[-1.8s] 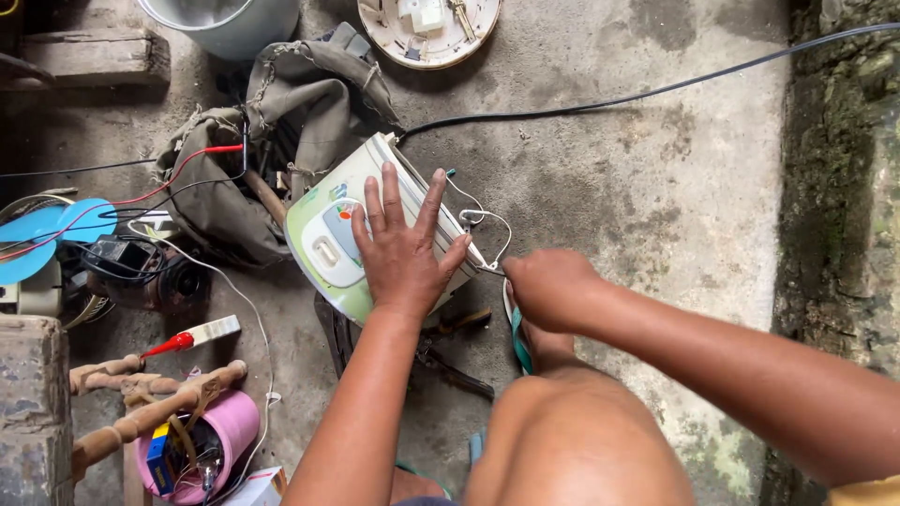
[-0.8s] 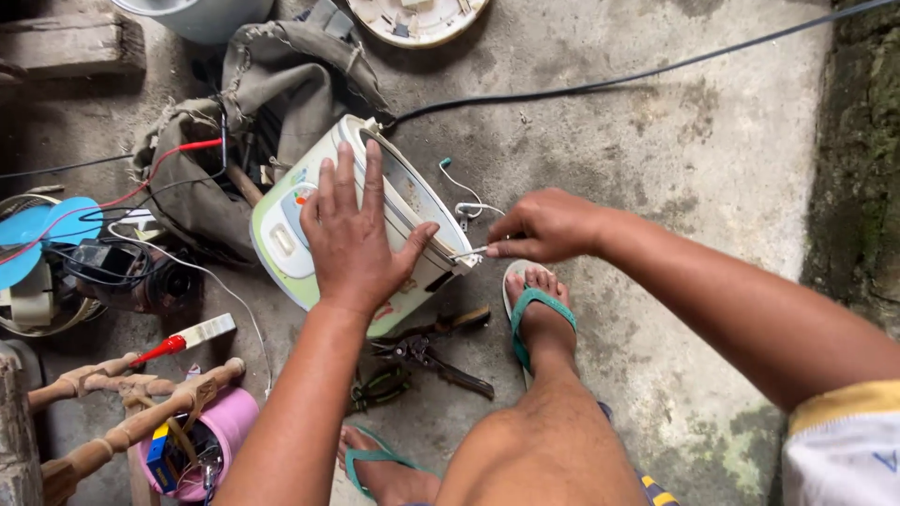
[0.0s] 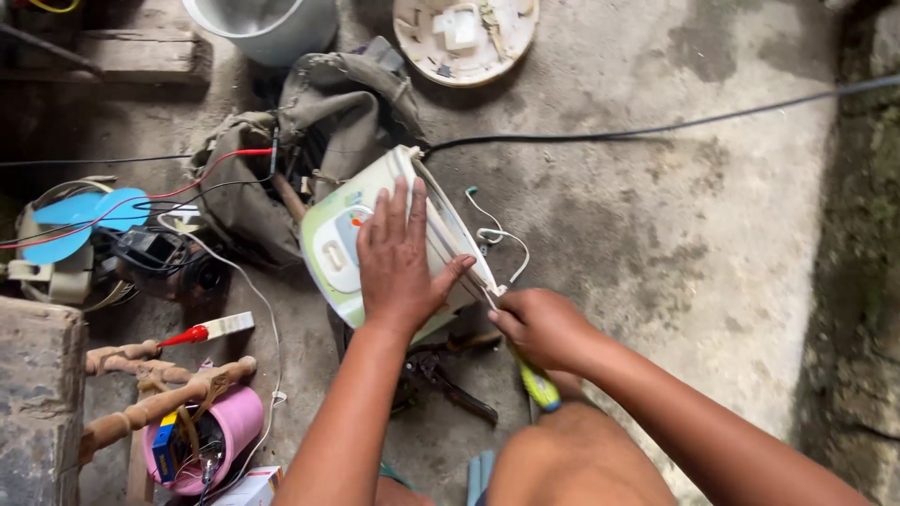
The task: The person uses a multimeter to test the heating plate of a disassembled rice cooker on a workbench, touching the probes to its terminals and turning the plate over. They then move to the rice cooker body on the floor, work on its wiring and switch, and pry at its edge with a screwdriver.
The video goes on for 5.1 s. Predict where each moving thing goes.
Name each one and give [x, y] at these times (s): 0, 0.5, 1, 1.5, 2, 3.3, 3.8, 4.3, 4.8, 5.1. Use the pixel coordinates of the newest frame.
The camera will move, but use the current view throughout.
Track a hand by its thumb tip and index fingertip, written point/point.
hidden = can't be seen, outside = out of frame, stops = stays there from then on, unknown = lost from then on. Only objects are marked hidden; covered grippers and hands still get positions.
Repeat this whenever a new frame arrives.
white and green rice cooker body: [394, 246] [385, 228] [385, 228] [398, 244] [406, 256] [391, 217] [396, 220] [388, 224] [376, 228] [374, 236]
yellow-green handled screwdriver: [523, 358] [524, 287] [469, 239] [485, 257] [499, 257] [472, 236] [472, 232] [493, 270] [486, 280] [483, 278]
left hand: [472, 258]/[414, 180] [349, 265]/[342, 255] [347, 293]/[348, 285] [347, 296]/[356, 294] [341, 279]/[354, 272] [417, 223]/[392, 188] [422, 230]/[396, 179] [417, 224]/[389, 177] [435, 233]/[380, 169] [432, 233]/[378, 175]
right hand: [489, 316]/[506, 324] [521, 290]/[524, 288] [437, 256]/[438, 247] [463, 278]/[463, 267] [464, 274]/[461, 257] [446, 243]/[451, 240] [446, 239]/[457, 237] [482, 277]/[469, 246] [483, 291]/[469, 251] [479, 290]/[471, 267]

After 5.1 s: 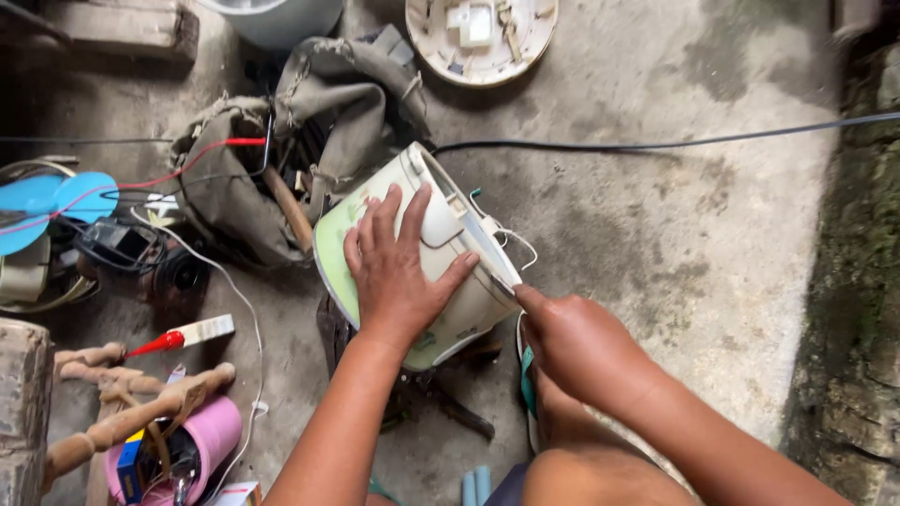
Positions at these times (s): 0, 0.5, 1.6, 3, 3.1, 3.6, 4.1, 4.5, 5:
white and green rice cooker body: [415, 256] [424, 245] [434, 278] [452, 304] [452, 304] [444, 301] [448, 301] [483, 295] [489, 288]
yellow-green handled screwdriver: [537, 311] [548, 250] [522, 262] [567, 293] [566, 295] [554, 281] [549, 262] [569, 296] [561, 275]
left hand: [481, 257]/[424, 186] [468, 251]/[422, 183] [501, 337]/[455, 272] [487, 254]/[482, 248] [487, 256]/[482, 250] [486, 262]/[481, 254] [474, 252]/[469, 244] [456, 228]/[463, 222] [481, 216]/[483, 201]
right hand: [533, 325]/[522, 296] [528, 260]/[499, 211] [510, 279]/[505, 255] [571, 318]/[553, 280] [571, 322]/[551, 279] [583, 310]/[540, 270] [550, 271]/[531, 260] [569, 307]/[559, 265] [557, 287]/[546, 249]

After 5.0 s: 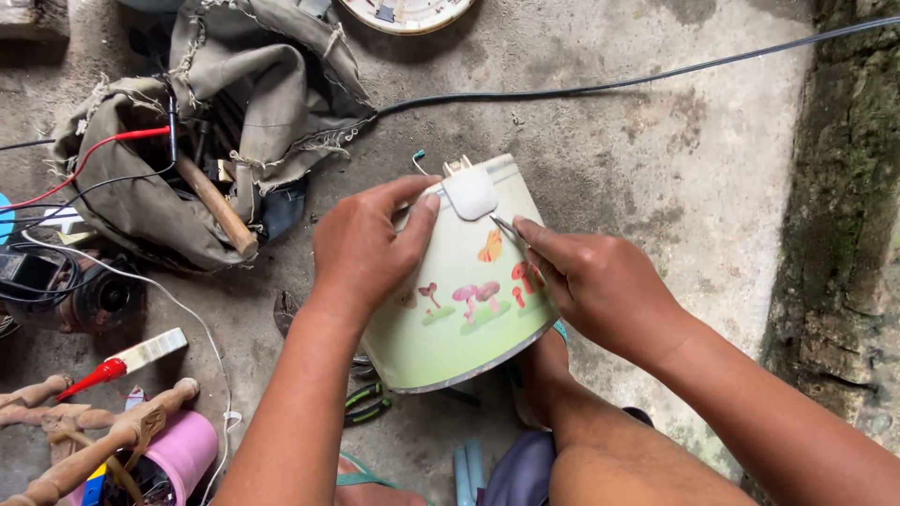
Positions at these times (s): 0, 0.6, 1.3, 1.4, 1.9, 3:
white and green rice cooker body: [457, 278] [449, 256] [453, 245] [453, 243] [450, 236] [442, 230]
yellow-green handled screwdriver: [532, 252] [516, 197] [516, 201] [524, 206] [532, 202] [537, 202]
left hand: [435, 201]/[434, 183] [439, 167]/[436, 159] [423, 151]/[420, 148] [417, 147]/[415, 146] [421, 131]/[416, 131] [429, 122]/[422, 123]
right hand: [530, 265]/[512, 226] [527, 213]/[513, 210] [529, 218]/[514, 193] [533, 221]/[520, 186] [535, 218]/[532, 195] [527, 219]/[529, 189]

